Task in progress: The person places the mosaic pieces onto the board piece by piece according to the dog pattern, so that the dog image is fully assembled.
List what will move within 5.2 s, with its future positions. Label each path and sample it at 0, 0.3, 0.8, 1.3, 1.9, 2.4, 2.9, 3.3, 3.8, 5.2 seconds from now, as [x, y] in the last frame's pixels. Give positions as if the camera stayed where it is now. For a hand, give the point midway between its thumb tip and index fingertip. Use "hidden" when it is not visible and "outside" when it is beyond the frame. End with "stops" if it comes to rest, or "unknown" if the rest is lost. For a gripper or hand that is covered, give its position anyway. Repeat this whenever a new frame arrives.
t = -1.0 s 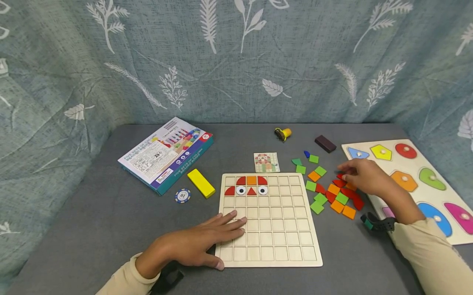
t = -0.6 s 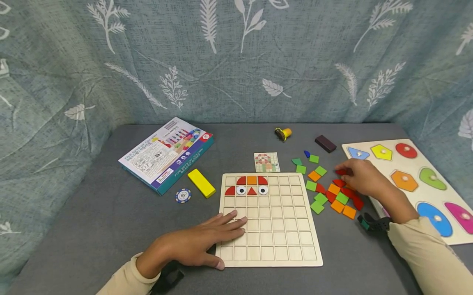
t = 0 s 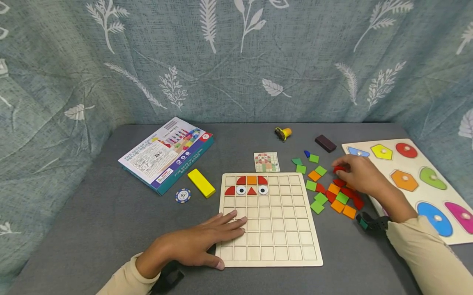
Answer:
red quarter-circle tile: [338, 169] [331, 168] [321, 169] [305, 173] [285, 182] [273, 189] stops
right hand: [321, 169] [315, 168] [306, 168] [292, 170] [273, 177] [261, 184] [261, 184] [263, 180] [277, 174] [308, 166]

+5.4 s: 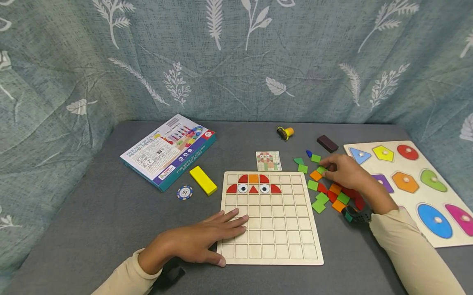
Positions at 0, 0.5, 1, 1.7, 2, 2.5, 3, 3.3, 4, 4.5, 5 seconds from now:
green square tile: [321, 170] [321, 171] [316, 170] [289, 170] [272, 174] [250, 189] [238, 195] [231, 199] stops
right hand: [309, 168] [307, 168] [304, 168] [277, 166] [260, 170] [238, 184] [227, 190] [221, 194] [220, 197] [222, 197] [236, 186]

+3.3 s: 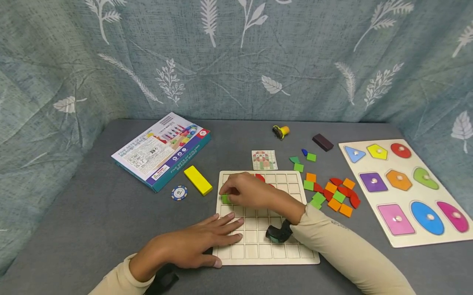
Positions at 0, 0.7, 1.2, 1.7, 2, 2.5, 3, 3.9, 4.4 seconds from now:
right hand: [217, 194] [216, 197] [217, 197] [232, 186] [246, 183] [269, 177] [290, 178] [302, 183] [302, 185]

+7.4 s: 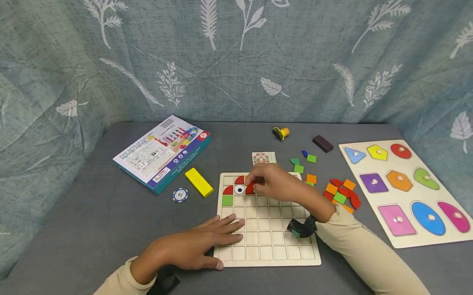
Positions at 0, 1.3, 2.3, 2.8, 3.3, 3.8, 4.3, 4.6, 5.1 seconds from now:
red quarter-circle tile: [250, 189] [239, 199] stops
right hand: [241, 185] [230, 196] [247, 186] [271, 179] [290, 176] [314, 171] [319, 179] [320, 181] [322, 183]

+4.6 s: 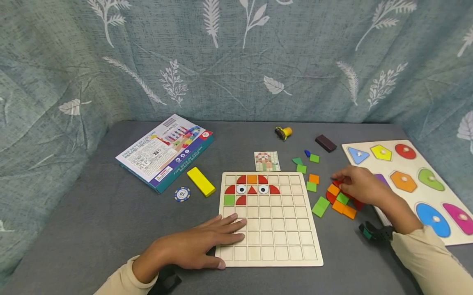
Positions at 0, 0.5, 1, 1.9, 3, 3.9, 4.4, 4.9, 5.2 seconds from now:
red quarter-circle tile: [337, 183] [339, 184] [317, 182] [274, 193] [264, 199] stops
right hand: [323, 182] [325, 183] [305, 180] [263, 189] [252, 194] [269, 185] [290, 174] [300, 181] [299, 185]

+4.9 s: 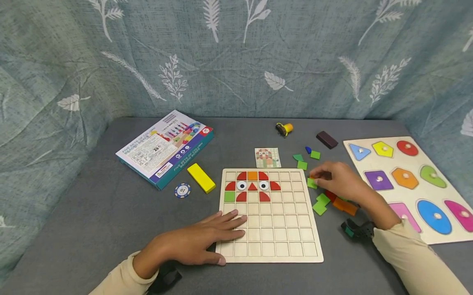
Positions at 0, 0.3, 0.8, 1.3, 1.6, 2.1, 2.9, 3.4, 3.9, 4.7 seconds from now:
green square tile: [312, 183] [312, 183] [318, 183] [317, 182] [312, 179] [293, 185] [276, 196] stops
right hand: [301, 178] [300, 182] [304, 181] [305, 178] [299, 174] [282, 180] [264, 190] [265, 192] [275, 186] [311, 179]

